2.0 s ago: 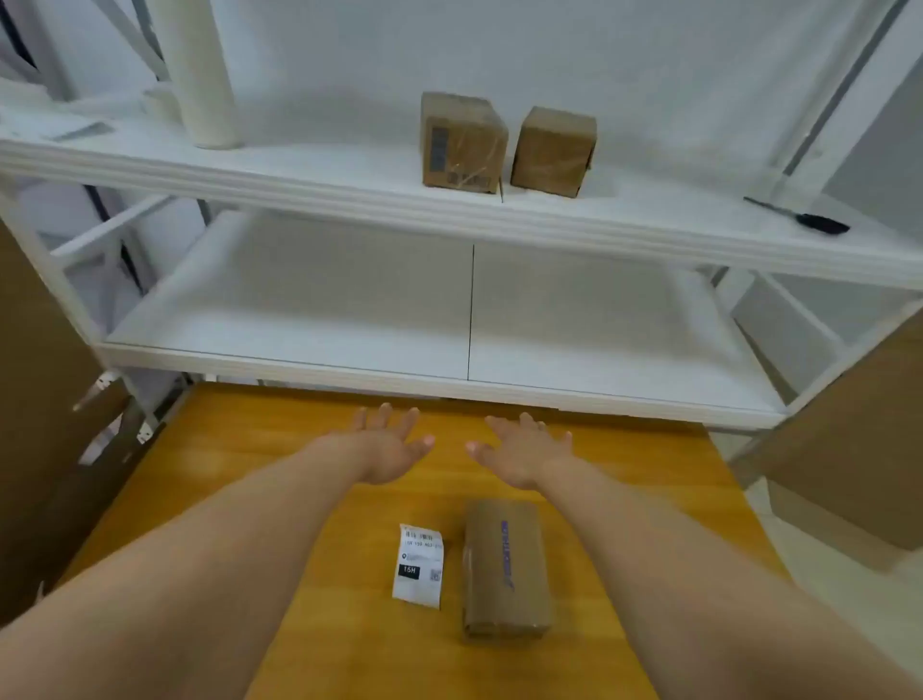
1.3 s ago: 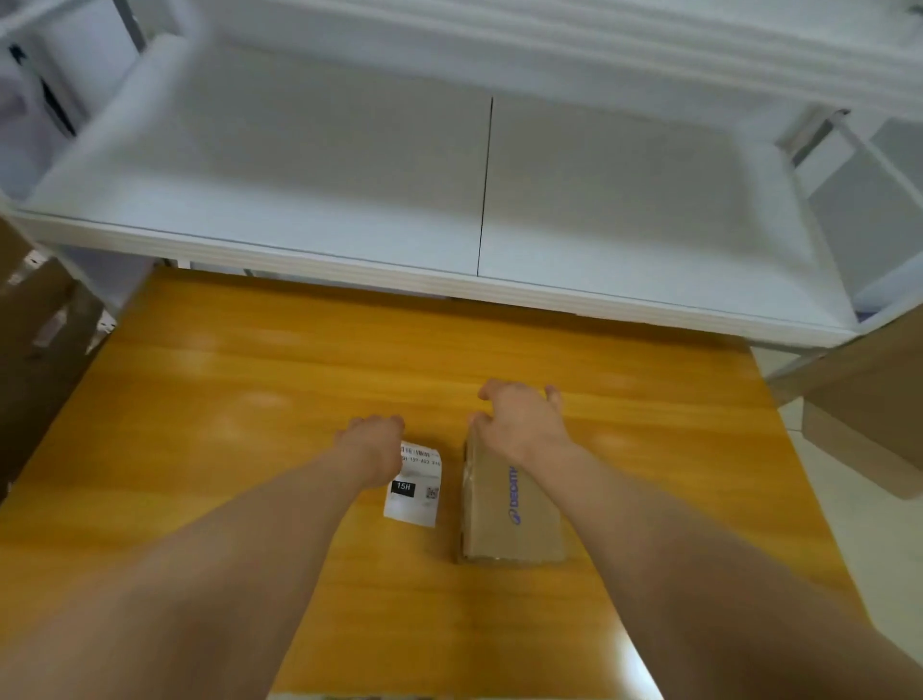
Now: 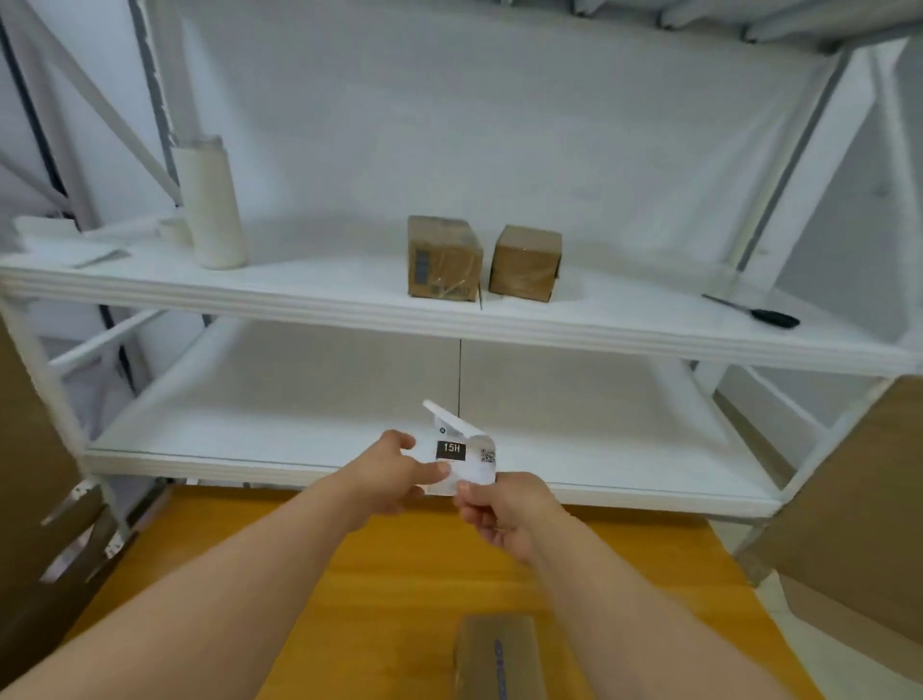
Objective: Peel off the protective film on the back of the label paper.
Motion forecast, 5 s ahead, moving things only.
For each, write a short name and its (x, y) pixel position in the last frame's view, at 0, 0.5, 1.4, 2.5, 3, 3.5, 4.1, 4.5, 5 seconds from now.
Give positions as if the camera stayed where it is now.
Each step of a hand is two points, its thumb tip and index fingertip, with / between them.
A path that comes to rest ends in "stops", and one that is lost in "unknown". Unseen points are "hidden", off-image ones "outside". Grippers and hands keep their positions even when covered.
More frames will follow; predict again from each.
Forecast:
white printed shipping label: (460, 449) (472, 433) (454, 420) (457, 433) (449, 476) (447, 475) (449, 469) (444, 459) (441, 451)
left hand: (451, 467)/(419, 447) (447, 467)/(437, 444) (413, 435)/(434, 424) (428, 477)/(427, 441) (429, 478)/(428, 443) (439, 479)/(432, 443) (436, 452)/(431, 447) (427, 457)/(431, 461) (415, 457)/(424, 455)
right hand: (459, 496)/(463, 492) (480, 469)/(480, 465) (478, 445)/(480, 442) (482, 458)/(466, 455) (463, 470)/(446, 453) (456, 467)/(446, 456) (447, 452)/(442, 449) (457, 441)/(451, 437) (430, 453)/(437, 460)

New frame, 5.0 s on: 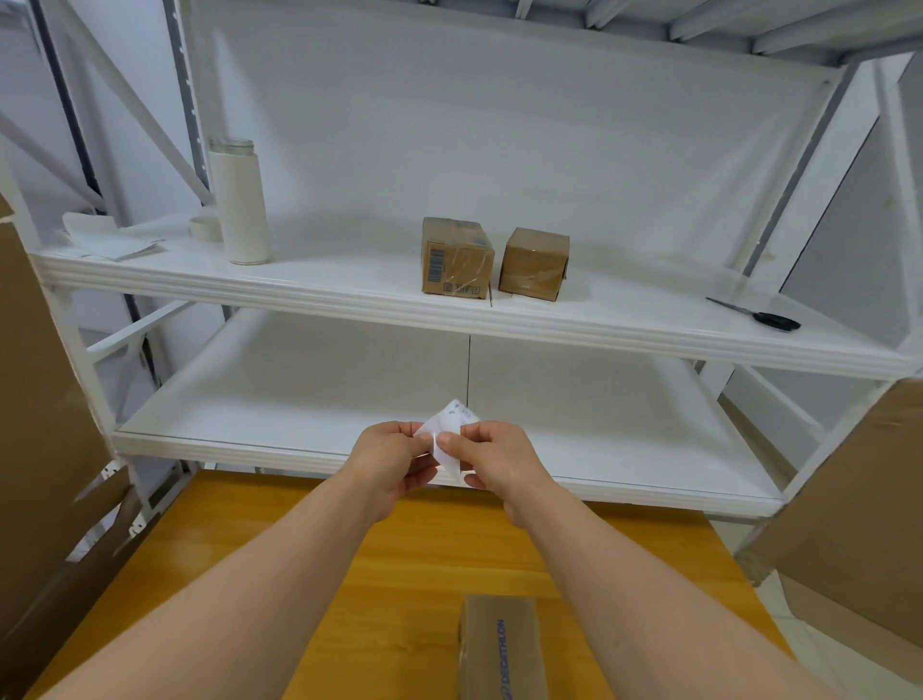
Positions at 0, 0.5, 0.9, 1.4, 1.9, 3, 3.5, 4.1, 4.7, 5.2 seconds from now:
glossy white label backing film: hidden hidden (428, 438) (430, 442) (431, 455) (425, 485) (422, 486) (422, 487) (420, 505) (418, 484)
left hand: (426, 442)/(435, 440) (458, 431)/(451, 444) (428, 449)/(435, 442) (420, 461)/(414, 439) (449, 453)/(433, 440) (420, 468)/(421, 443) (407, 481)/(425, 457) (417, 466)/(421, 454) (417, 468)/(419, 459) (411, 465)/(413, 455)
right hand: (441, 436)/(447, 443) (453, 435)/(452, 440) (465, 431)/(460, 442) (466, 438)/(467, 436) (454, 442)/(458, 440) (464, 443)/(461, 438) (468, 444)/(469, 435) (442, 454)/(454, 451) (465, 437)/(467, 434) (462, 441)/(464, 436)

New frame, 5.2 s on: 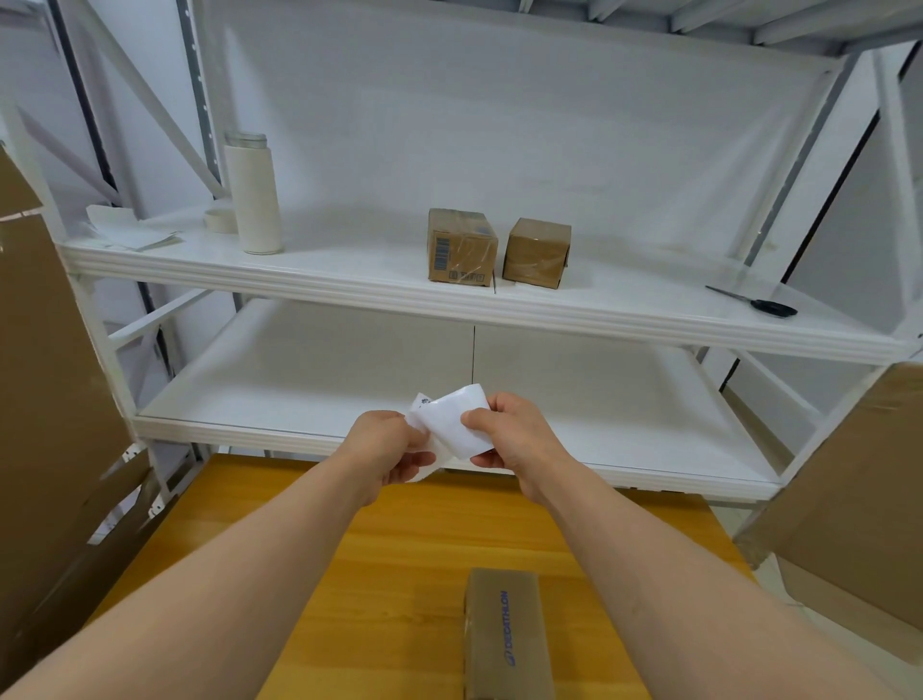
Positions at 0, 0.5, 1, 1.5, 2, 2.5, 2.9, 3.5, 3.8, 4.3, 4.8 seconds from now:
white printed shipping label: (456, 420) (456, 425) (457, 422) (456, 421) (456, 422) (459, 424) (453, 426) (445, 430) (434, 439) (429, 453) (427, 457)
glossy white label backing film: (425, 458) (420, 483) (429, 467) (427, 470) (430, 466) (433, 467) (427, 476) (407, 487) (396, 488) (364, 543) (407, 690)
left hand: (419, 439)/(421, 431) (419, 438)/(423, 428) (421, 438)/(421, 431) (417, 435)/(420, 430) (419, 436)/(419, 431) (421, 439)/(418, 437) (416, 450)/(413, 449) (393, 466)/(390, 466) (383, 473)/(376, 467) (356, 506)/(334, 506) (376, 455)/(377, 453)
right hand: (467, 416)/(469, 412) (468, 422)/(468, 417) (469, 415)/(468, 409) (465, 413)/(465, 408) (468, 412)/(467, 409) (473, 415)/(471, 412) (467, 420)/(470, 418) (456, 422)/(465, 418) (445, 431)/(452, 427) (436, 449)/(444, 445) (435, 454)/(443, 449)

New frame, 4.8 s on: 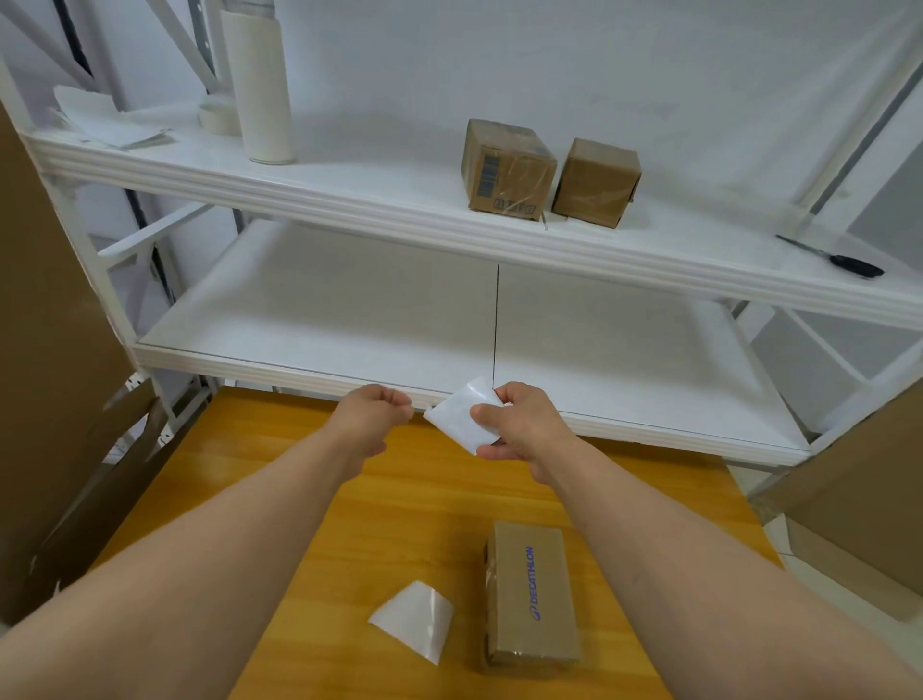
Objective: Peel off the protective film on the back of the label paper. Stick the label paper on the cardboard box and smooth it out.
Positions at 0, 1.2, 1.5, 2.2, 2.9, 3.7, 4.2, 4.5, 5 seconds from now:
white printed shipping label: (464, 414) (507, 412) (529, 422) (545, 492) (544, 571) (538, 568) stops
left hand: (408, 408)/(408, 405) (503, 454)/(490, 390) (524, 458)/(518, 388) (529, 522)/(529, 475) (519, 583)/(522, 551) (514, 580)/(514, 543) (510, 574)/(512, 537) stops
right hand: (475, 412)/(482, 406) (524, 416)/(518, 443) (547, 443)/(548, 428) (563, 520)/(556, 471) (563, 606)/(558, 557) (551, 592)/(548, 547) (548, 586)/(550, 542) stops

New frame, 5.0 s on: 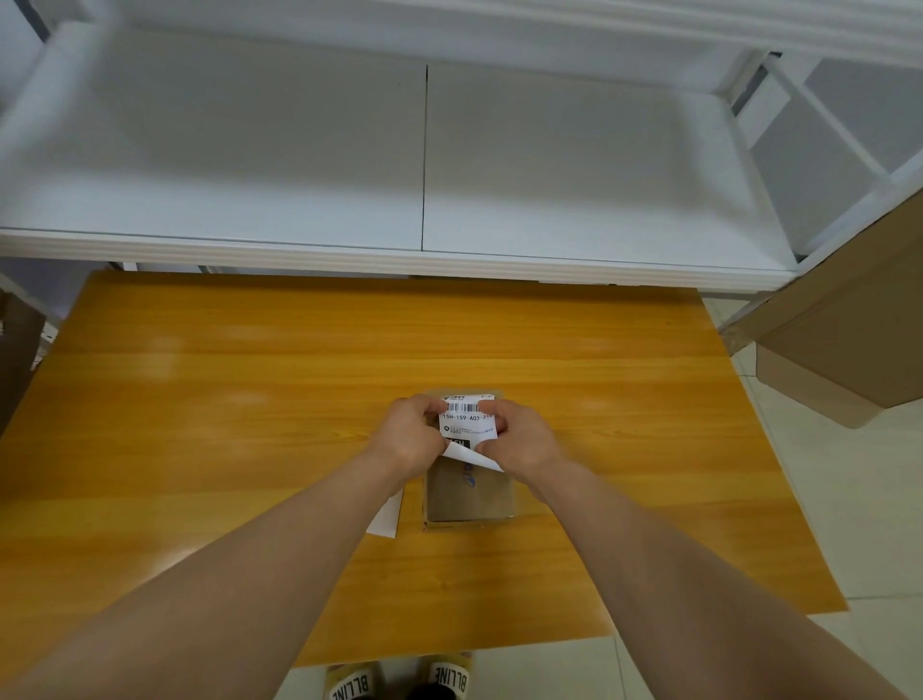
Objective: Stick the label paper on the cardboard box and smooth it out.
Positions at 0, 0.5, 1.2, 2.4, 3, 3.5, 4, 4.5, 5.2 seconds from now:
white printed shipping label: (470, 430) (469, 431) (469, 436) (471, 440) (471, 441) (473, 441) (472, 442) (472, 449) (468, 454)
left hand: (438, 443)/(442, 403) (435, 443)/(444, 403) (429, 443)/(453, 430) (428, 440)/(449, 431) (436, 439)/(455, 434) (439, 436)/(459, 434) (438, 437)/(460, 434) (456, 463)/(455, 437) (459, 486)/(463, 448)
right hand: (479, 450)/(484, 404) (480, 449)/(483, 402) (479, 451)/(470, 428) (481, 453)/(470, 431) (481, 450)/(470, 430) (484, 452)/(469, 429) (485, 462)/(474, 428) (476, 475)/(474, 430) (484, 478)/(473, 459)

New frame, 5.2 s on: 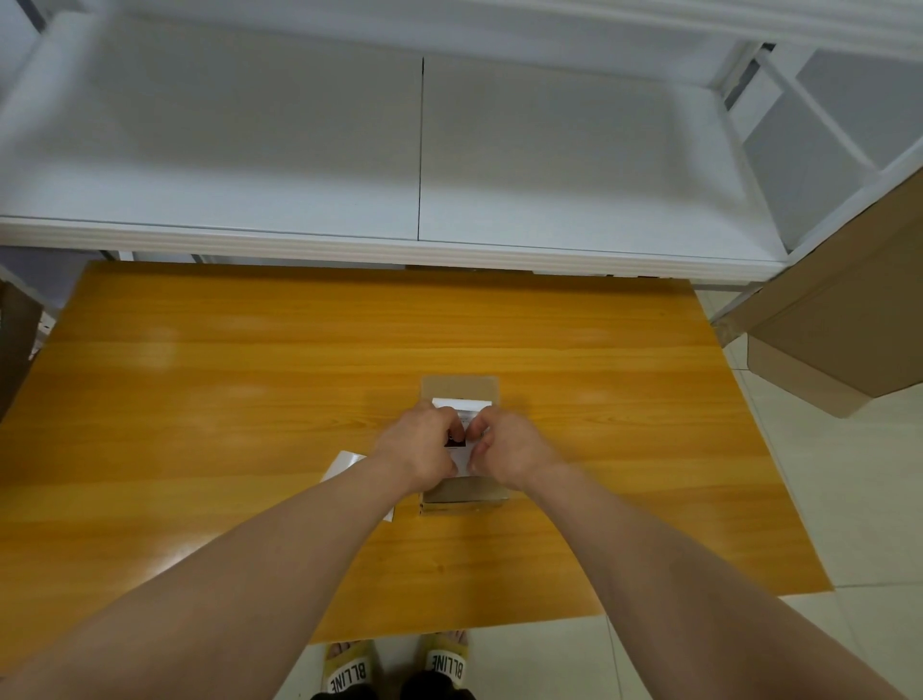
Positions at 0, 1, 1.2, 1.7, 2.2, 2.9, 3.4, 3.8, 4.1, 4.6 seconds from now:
left hand: (455, 468)/(458, 431) (444, 439)/(448, 399) (441, 438)/(447, 393) (438, 435)/(439, 386) (438, 433)/(439, 390) (442, 412)/(416, 352) (458, 412)/(438, 374) (445, 403)/(438, 376) (441, 394)/(436, 376) (457, 394)/(432, 367)
right hand: (479, 460)/(468, 441) (480, 432)/(475, 399) (479, 429)/(477, 395) (479, 421)/(479, 382) (474, 426)/(451, 389) (474, 413)/(470, 365) (453, 400)/(462, 364) (453, 390)/(458, 370) (453, 386)/(456, 375) (456, 387)/(465, 358)

